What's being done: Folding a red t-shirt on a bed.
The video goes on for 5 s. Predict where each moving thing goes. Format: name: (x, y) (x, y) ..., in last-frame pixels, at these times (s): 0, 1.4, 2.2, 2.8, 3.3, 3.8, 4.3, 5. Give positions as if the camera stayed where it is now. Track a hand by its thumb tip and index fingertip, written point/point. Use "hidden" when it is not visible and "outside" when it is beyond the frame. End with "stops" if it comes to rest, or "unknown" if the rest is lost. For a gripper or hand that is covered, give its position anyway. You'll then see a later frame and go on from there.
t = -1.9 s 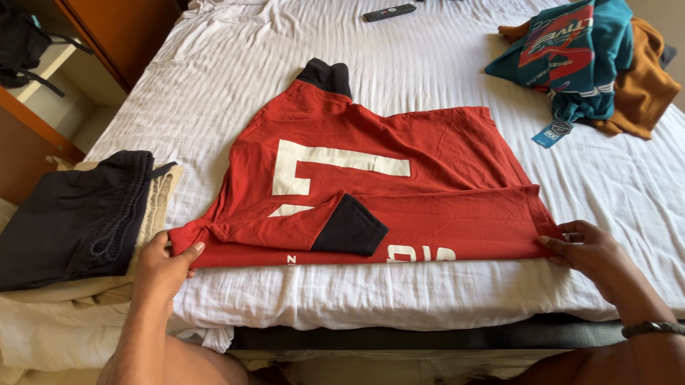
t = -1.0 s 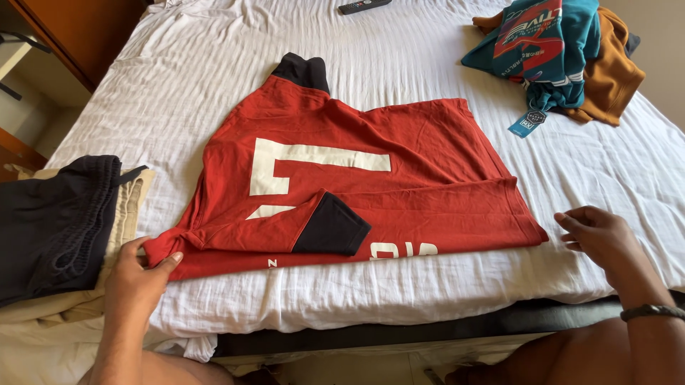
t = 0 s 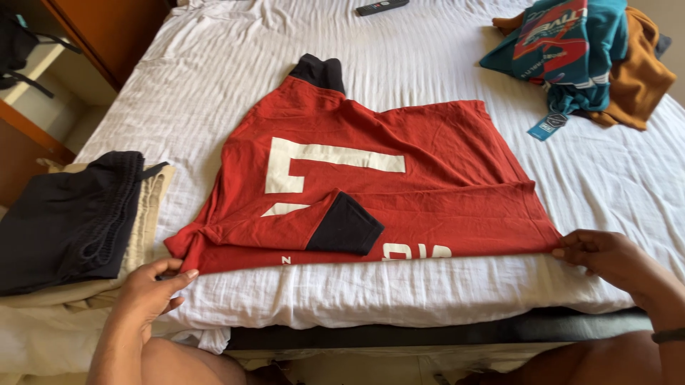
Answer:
red t-shirt with black cuffs: (355, 182) (356, 184) (341, 190) (347, 187) (346, 185) (347, 197) (341, 189) (342, 185)
left hand: (194, 272)/(188, 267) (194, 262)/(186, 257) (182, 259)/(175, 254) (186, 262)/(180, 258) (185, 256)/(174, 250) (338, 274)/(322, 233) (367, 272)/(351, 221) (364, 263)/(348, 221)
right hand: (559, 255)/(558, 255) (553, 238)/(559, 235) unknown

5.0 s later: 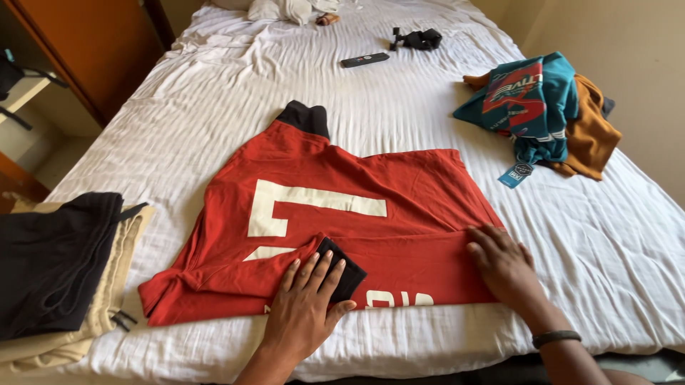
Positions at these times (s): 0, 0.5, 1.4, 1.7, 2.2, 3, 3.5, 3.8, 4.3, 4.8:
red t-shirt with black cuffs: (334, 225) (333, 227) (338, 228) (339, 219) (339, 228) (344, 225) (343, 230) (342, 228) (345, 229) (347, 232)
left hand: (355, 305)/(340, 261) (354, 298)/(343, 259) (342, 275)/(343, 256) (362, 244)/(349, 215) (348, 184)/(344, 164) (368, 186)/(363, 171) (329, 169)/(320, 153) (327, 163)/(313, 149) (356, 187)/(348, 166) (303, 172)/(289, 157)
right hand: (472, 251)/(469, 229) (469, 169)/(476, 164) (472, 151)/(476, 150) (394, 167)/(393, 154) (391, 180)/(389, 164) (385, 184)/(380, 165) (429, 168)/(428, 155) (444, 159)/(447, 152) (386, 185)/(384, 165) (438, 168)/(441, 158)

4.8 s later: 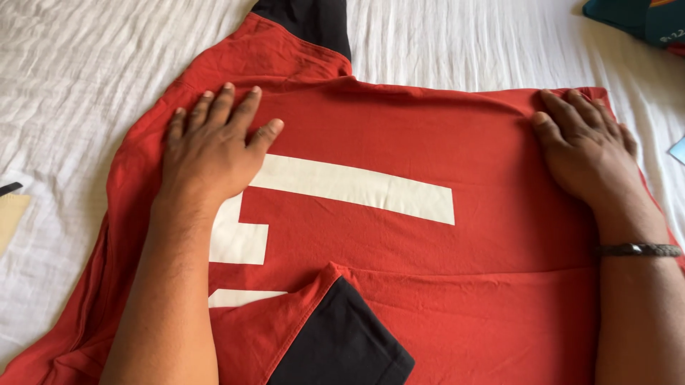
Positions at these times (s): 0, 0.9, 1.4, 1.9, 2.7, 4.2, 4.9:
red t-shirt with black cuffs: (359, 230) (368, 236) (384, 253) (344, 233) (352, 245) (350, 237) (342, 247)
left hand: (277, 123)/(255, 87) (174, 89)/(146, 69) (149, 114)/(137, 132) (297, 112)/(268, 88) (324, 140)/(305, 96) (326, 138)/(305, 92) (413, 149)/(400, 126)
right hand: (542, 116)/(546, 92) (580, 108)/(581, 111) unknown

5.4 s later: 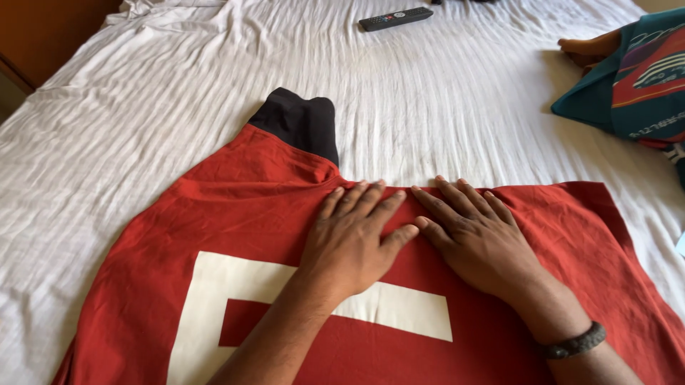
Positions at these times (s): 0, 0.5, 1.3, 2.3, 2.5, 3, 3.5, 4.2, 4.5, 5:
left hand: (411, 232)/(397, 194) (397, 228)/(380, 191) (408, 245)/(393, 201) (406, 241)/(391, 191) (407, 242)/(392, 193) (405, 239)/(390, 192) stops
right hand: (425, 228)/(420, 186) (546, 189)/(536, 169) (544, 182)/(553, 182) (535, 209)/(527, 189) (589, 187)/(578, 183) (596, 184)/(609, 186) (642, 187)/(622, 185) (614, 190)/(598, 193) (608, 219)/(586, 212) (625, 208)/(608, 202)

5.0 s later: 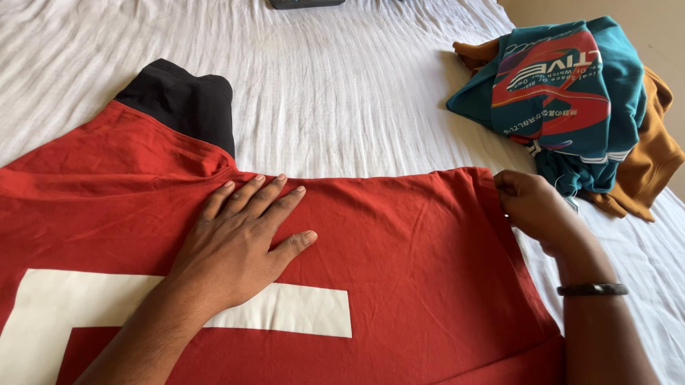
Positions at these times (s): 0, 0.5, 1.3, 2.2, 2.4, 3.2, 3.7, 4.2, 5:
left hand: (309, 239)/(296, 187) (307, 236)/(296, 186) (266, 238)/(259, 190) (272, 240)/(263, 191) (274, 242)/(263, 188) (272, 238)/(261, 187) (273, 236)/(263, 186) (233, 259)/(236, 207) (8, 224)/outside
right hand: (505, 204)/(493, 198) (498, 216)/(483, 223) (487, 218)/(484, 216) (504, 215)/(499, 214) (531, 197)/(523, 195) (456, 218)/(454, 186) (478, 201)/(478, 190) (388, 250)/(388, 202) (385, 249)/(387, 204)

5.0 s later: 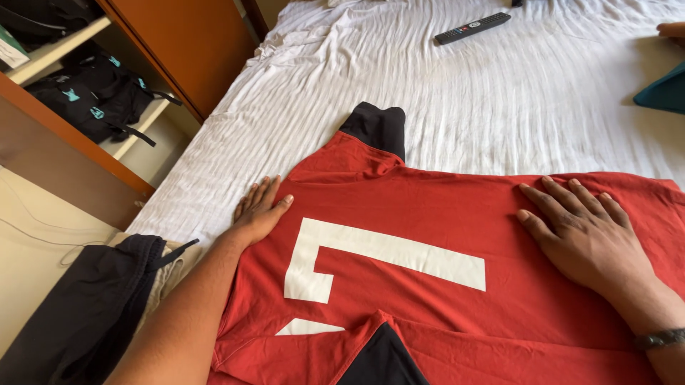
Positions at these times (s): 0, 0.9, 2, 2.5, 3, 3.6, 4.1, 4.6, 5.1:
red t-shirt with black cuffs: (401, 289) (408, 287) (412, 291) (415, 290) (359, 351) (382, 355) (377, 381) (386, 371) (381, 373)
left hand: (290, 199)/(276, 176) (303, 191)/(286, 165) (308, 255)/(305, 221) (303, 253)/(300, 218) outside outside outside outside outside
right hand: (525, 223)/(529, 185) (524, 214)/(531, 181) outside outside outside outside outside outside outside

